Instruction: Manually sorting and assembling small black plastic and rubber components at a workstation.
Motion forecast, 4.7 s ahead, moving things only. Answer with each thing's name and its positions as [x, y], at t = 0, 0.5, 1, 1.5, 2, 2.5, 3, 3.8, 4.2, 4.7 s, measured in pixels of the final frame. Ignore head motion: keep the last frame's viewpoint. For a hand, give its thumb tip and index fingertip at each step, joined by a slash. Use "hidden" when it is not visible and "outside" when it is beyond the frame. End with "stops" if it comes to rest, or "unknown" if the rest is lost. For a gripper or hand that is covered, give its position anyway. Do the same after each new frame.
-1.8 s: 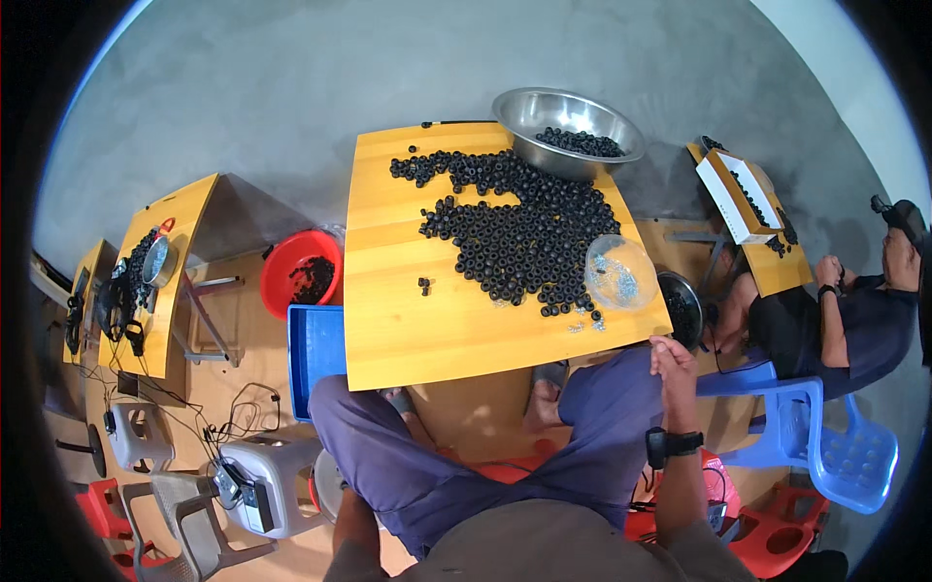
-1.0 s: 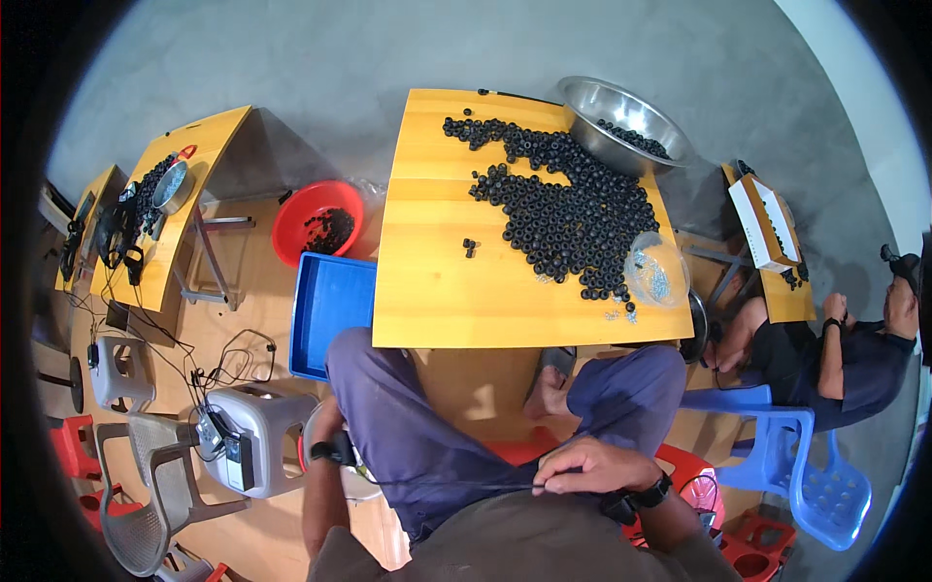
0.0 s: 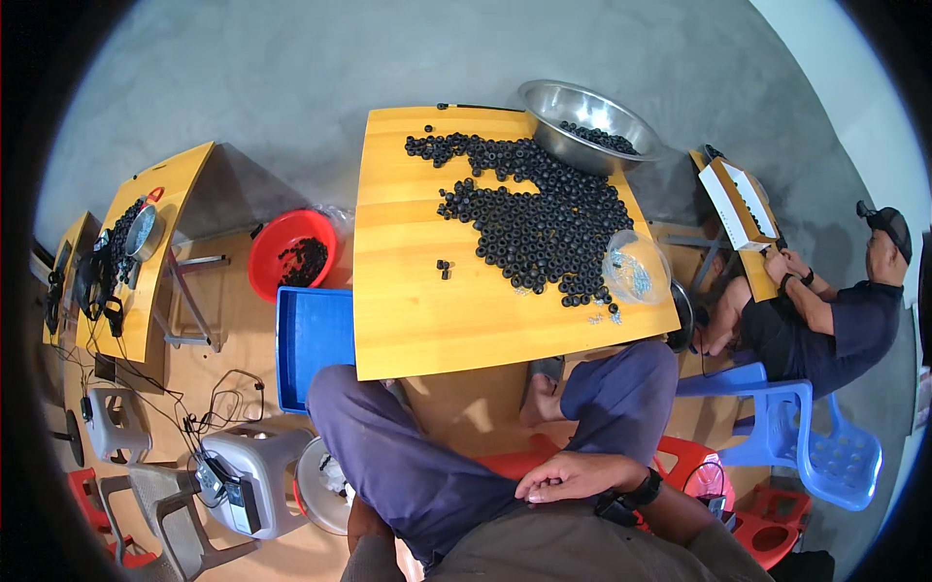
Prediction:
small black plastic plug: [444, 275] [444, 275] [444, 275] [444, 275] [444, 275] [444, 275] [440, 289] hidden hidden [488, 332]
black rubber ring: hidden hidden hidden hidden hidden hidden hidden [477, 265] [489, 317] [507, 330]
left hand: [321, 396]/[329, 401] [324, 395]/[331, 401] [321, 387]/[328, 393] [300, 391]/[306, 398] [269, 351]/[274, 363] [428, 283]/[412, 275] [447, 293]/[437, 291] [475, 270]/[475, 259] [480, 324]/[481, 313] [493, 335]/[496, 322]
right hand: [530, 502]/[516, 499] [546, 469]/[530, 470] [602, 400]/[588, 404] [621, 390]/[605, 393] [663, 375]/[645, 375] [661, 380]/[647, 379] [659, 379]/[645, 378] [657, 380]/[643, 379] [599, 384]/[586, 382] [523, 345]/[512, 346]

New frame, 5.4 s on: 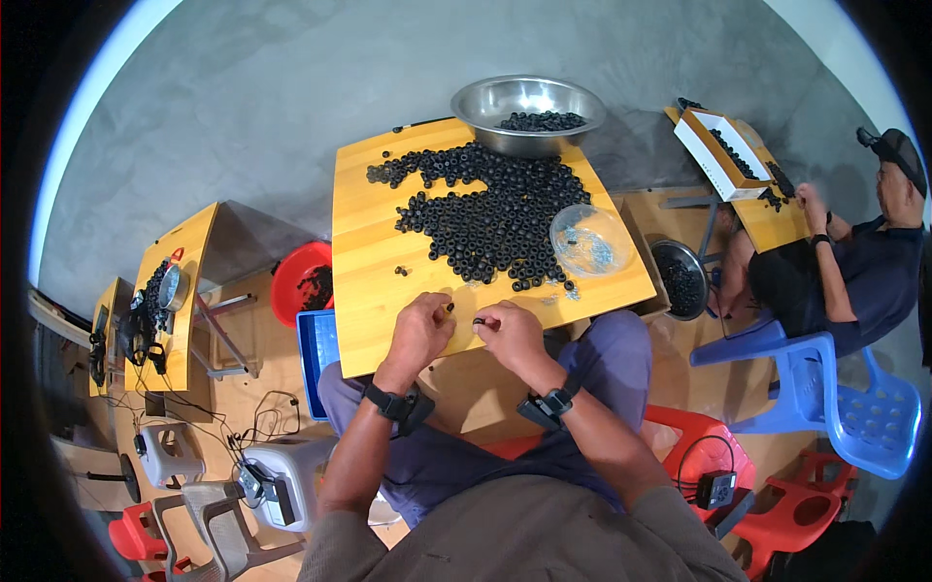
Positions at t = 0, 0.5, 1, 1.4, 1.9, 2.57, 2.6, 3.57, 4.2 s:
black rubber ring: [478, 322] [514, 344] [529, 363] [591, 345] [600, 351] [573, 352] [573, 351] [590, 359] [592, 356]
left hand: [448, 322]/[446, 304] [507, 359]/[511, 338] [523, 375]/[531, 355] [467, 302]/[462, 293] [472, 293]/[470, 291] [559, 359]/[560, 351] [561, 361]/[562, 353] [582, 364]/[588, 358] [581, 363]/[587, 354]
right hand: [477, 330]/[478, 322] [520, 346]/[507, 341] [534, 360]/[517, 364] [594, 350]/[576, 352] [608, 352]/[589, 358] [579, 353]/[563, 354] [578, 353]/[563, 354] [589, 357]/[577, 362] [592, 354]/[579, 360]

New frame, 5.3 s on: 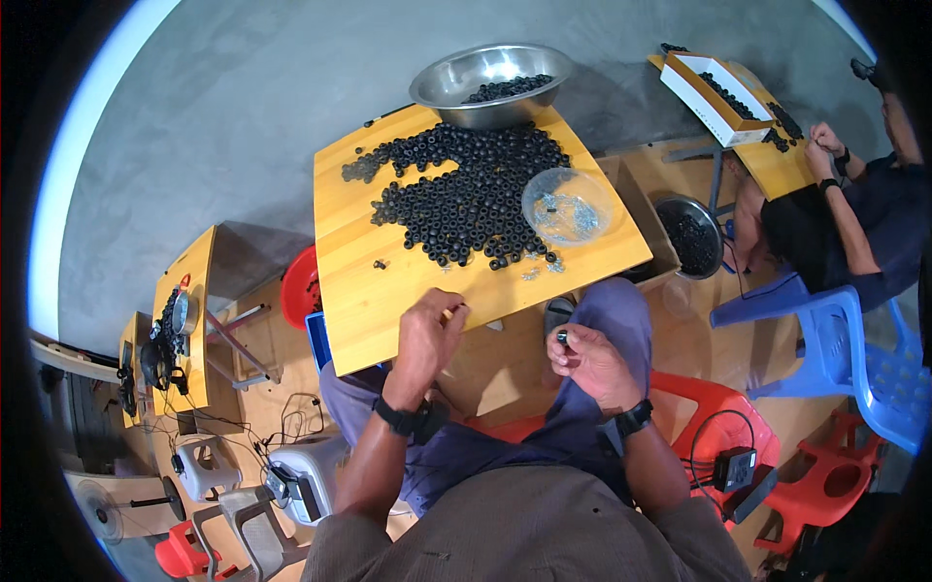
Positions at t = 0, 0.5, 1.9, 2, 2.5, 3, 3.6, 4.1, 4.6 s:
small black plastic plug: [447, 313] hidden [517, 360] [510, 359] [509, 363] [498, 367] [504, 370] [509, 371] hidden
black rubber ring: [562, 338] [548, 337] [538, 360] [530, 361] [525, 364] [517, 367] [513, 371] [515, 372] hidden
left hand: [460, 314]/[457, 307] [520, 299]/[519, 292] [518, 372]/[521, 357] [509, 372]/[513, 356] [506, 374]/[511, 360] [498, 377]/[498, 365] [499, 379]/[501, 370] [505, 379]/[505, 364] [513, 381]/[511, 367]
right hand: [572, 336]/[555, 345] [558, 337]/[536, 330] [548, 361]/[522, 361] [542, 361]/[516, 360] [537, 365]/[514, 361] [529, 368]/[507, 366] [528, 370]/[500, 371] [528, 369]/[500, 371] [519, 370]/[498, 376]

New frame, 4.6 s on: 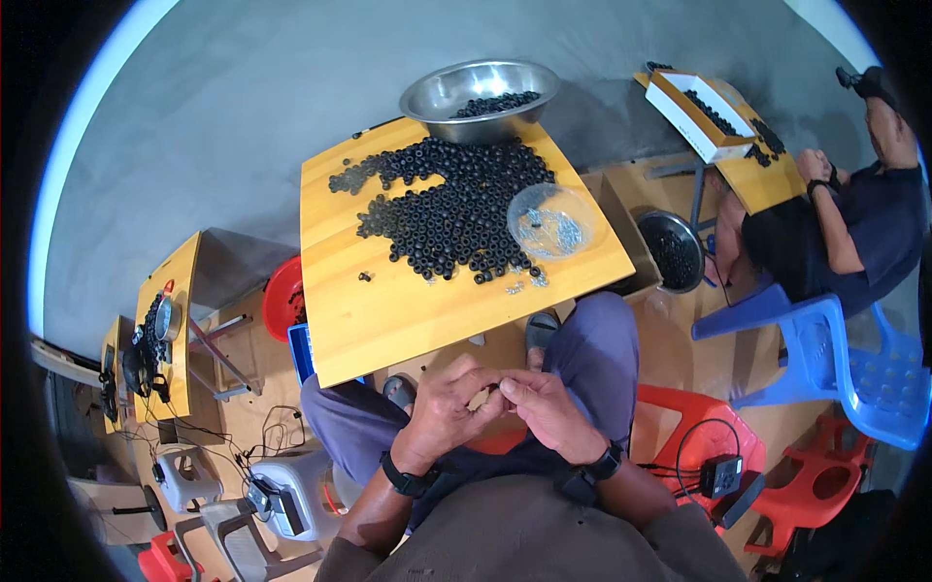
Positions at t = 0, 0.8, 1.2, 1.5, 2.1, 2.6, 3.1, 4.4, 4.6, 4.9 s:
black rubber ring: hidden hidden hidden hidden hidden hidden hidden [469, 358] [473, 365] [483, 375]
left hand: [498, 394]/[497, 380] [517, 375]/[508, 386] [532, 373]/[526, 375] [529, 375]/[525, 366] outside outside [402, 290]/[401, 283] [468, 373]/[472, 354] [472, 380]/[475, 357] [484, 386]/[489, 369]
right hand: [505, 383]/[483, 389] [503, 397]/[496, 408] [519, 392]/[509, 398] [509, 391]/[492, 386] [658, 248]/[653, 248] [664, 275]/[656, 270] [632, 293]/[625, 289] [478, 358]/[469, 368] [482, 363]/[475, 372] [494, 369]/[487, 379]

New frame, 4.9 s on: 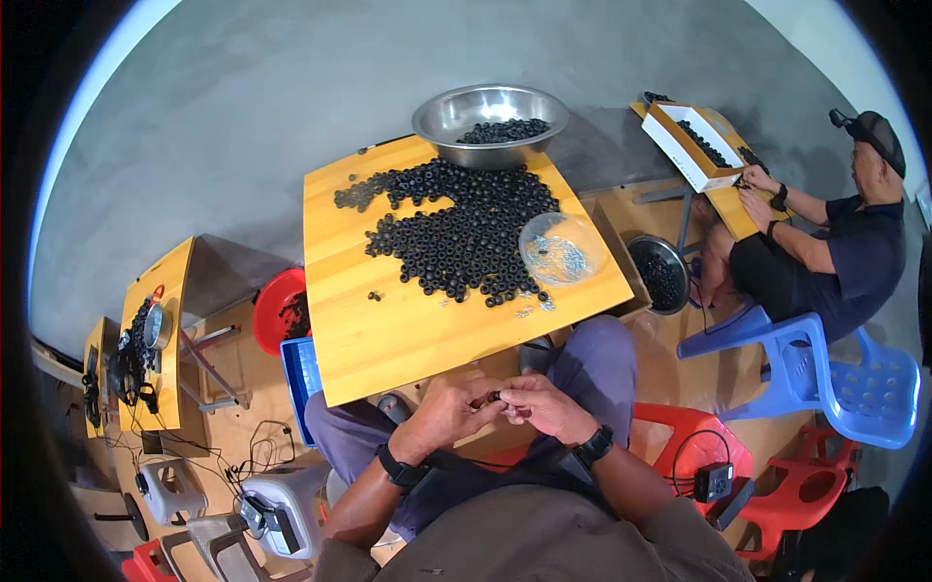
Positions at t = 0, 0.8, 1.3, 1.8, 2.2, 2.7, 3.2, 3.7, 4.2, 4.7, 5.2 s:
black rubber ring: [495, 396] [595, 354] stops
left hand: [498, 407]/[503, 390] [505, 321]/[503, 316] [423, 310]/[423, 300] [457, 326]/[455, 318] [411, 281]/[407, 271] [437, 313]/[433, 307] [453, 315]/[453, 307] [464, 321]/[462, 321] [471, 325]/[471, 318] [482, 325]/[480, 319] [469, 313]/[468, 309]
right hand: [505, 390]/[498, 399] [605, 355]/[587, 360] unknown

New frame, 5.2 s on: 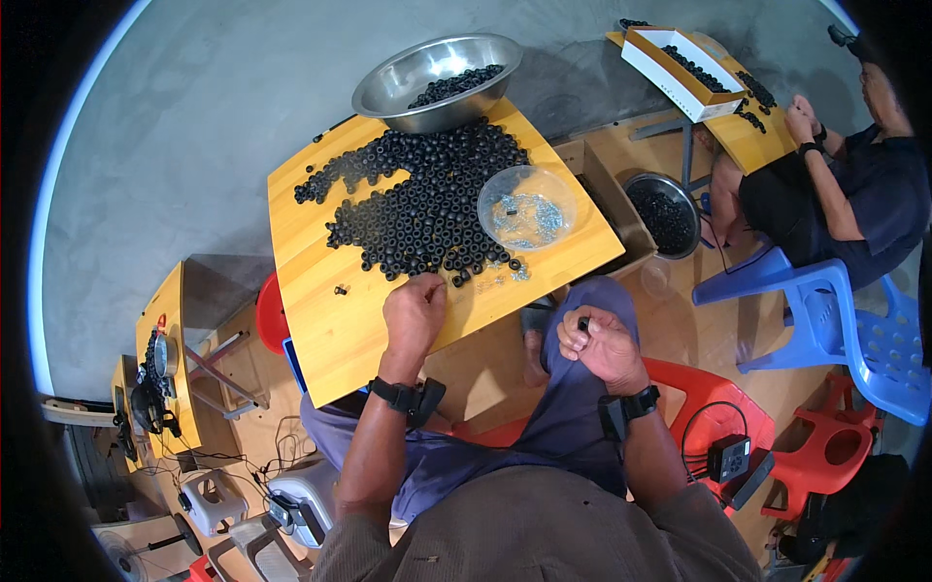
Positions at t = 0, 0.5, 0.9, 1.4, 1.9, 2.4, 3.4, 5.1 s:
black rubber ring: [584, 323] [571, 323] [500, 349] [478, 378] [482, 380] [479, 385] [486, 372] [483, 381]
tiny silver metal insert: hidden hidden [480, 353] [481, 366] [482, 378] [479, 384] [486, 371] [483, 381]
left hand: [440, 291]/[439, 286] [450, 301]/[446, 300] [468, 363]/[467, 358] [468, 396]/[468, 390] [480, 394]/[481, 377] [481, 398]/[476, 381] [341, 298]/[341, 287] [457, 401]/[459, 385]
right hand: [595, 324]/[577, 334] [583, 327]/[564, 330] [509, 350]/[495, 355] [487, 377]/[472, 383] [493, 376]/[479, 384] [492, 382]/[477, 388] [498, 370]/[479, 377] [495, 382]/[482, 381]

